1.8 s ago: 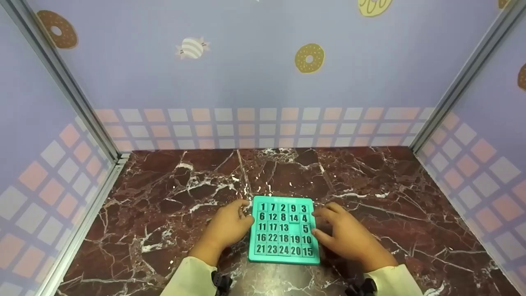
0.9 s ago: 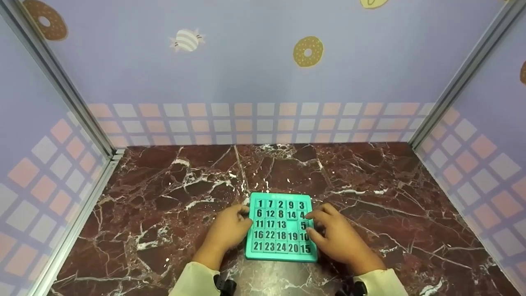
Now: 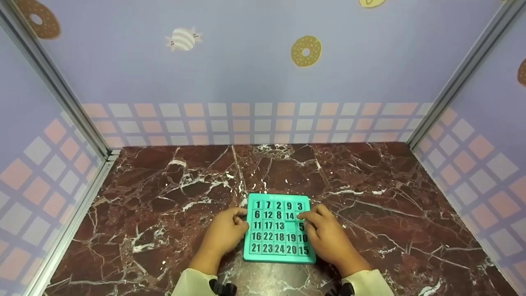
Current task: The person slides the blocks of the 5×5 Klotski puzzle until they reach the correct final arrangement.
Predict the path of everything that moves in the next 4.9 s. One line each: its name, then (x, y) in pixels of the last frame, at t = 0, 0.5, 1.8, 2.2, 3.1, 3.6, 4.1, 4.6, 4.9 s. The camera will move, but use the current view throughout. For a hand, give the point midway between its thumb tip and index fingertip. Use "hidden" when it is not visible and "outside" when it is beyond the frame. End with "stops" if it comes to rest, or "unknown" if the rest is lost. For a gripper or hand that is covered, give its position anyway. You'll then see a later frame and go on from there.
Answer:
teal tile numbered 14: (289, 216) (290, 217) (289, 217) (289, 220) (290, 226) stops
right hand: (298, 216) (292, 216) (291, 217) (292, 220) (292, 224) (293, 223) (297, 214) (294, 206) (291, 205)

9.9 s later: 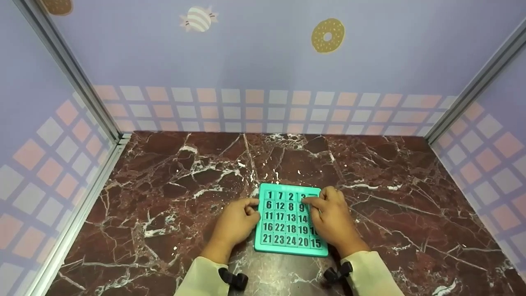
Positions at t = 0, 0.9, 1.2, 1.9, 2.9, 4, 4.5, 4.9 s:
right hand: (304, 199) (308, 197) (312, 199) (315, 204) (315, 199) (315, 198) (314, 209) (314, 209)

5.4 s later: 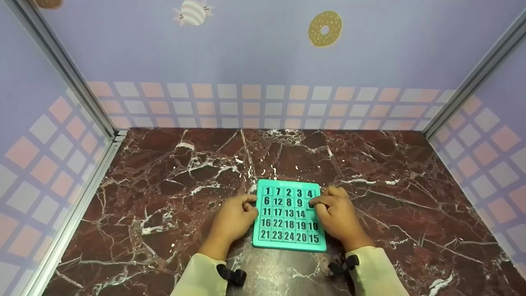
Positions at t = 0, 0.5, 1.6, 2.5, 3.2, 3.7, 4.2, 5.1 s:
teal tile numbered 10: (312, 226) (312, 226) (313, 226) (313, 221) (312, 215) stops
right hand: (311, 199) (310, 198) (313, 216) (313, 216) (314, 212) (317, 207) (318, 206) (319, 211)

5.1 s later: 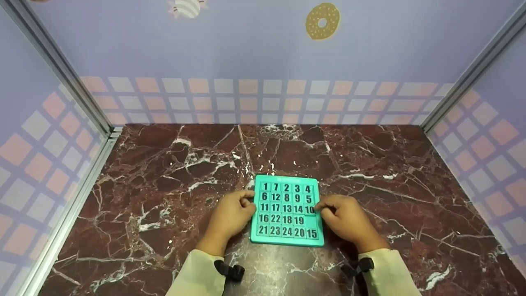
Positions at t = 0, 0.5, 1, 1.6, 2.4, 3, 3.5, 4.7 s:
teal tile numbered 15: (311, 234) (311, 234) (312, 233) (311, 229) (311, 221) stops
right hand: (316, 207) (316, 218) (315, 226) (314, 222) (314, 216) (312, 218) (307, 226) (306, 228)

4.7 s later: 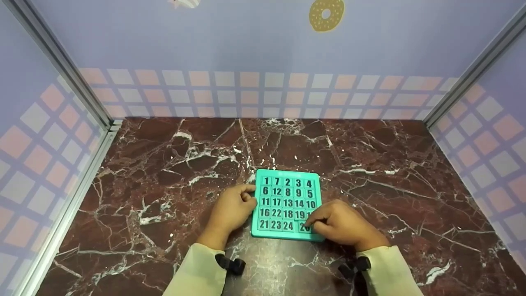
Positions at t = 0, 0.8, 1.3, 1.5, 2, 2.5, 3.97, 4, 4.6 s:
teal tile numbered 24: (288, 226) (288, 226) (288, 226) (288, 225) (292, 226) (299, 227) hidden hidden hidden
right hand: (307, 222) (315, 223) (296, 222) (293, 224) (294, 225) (300, 225) (284, 223) (284, 223) (290, 223)

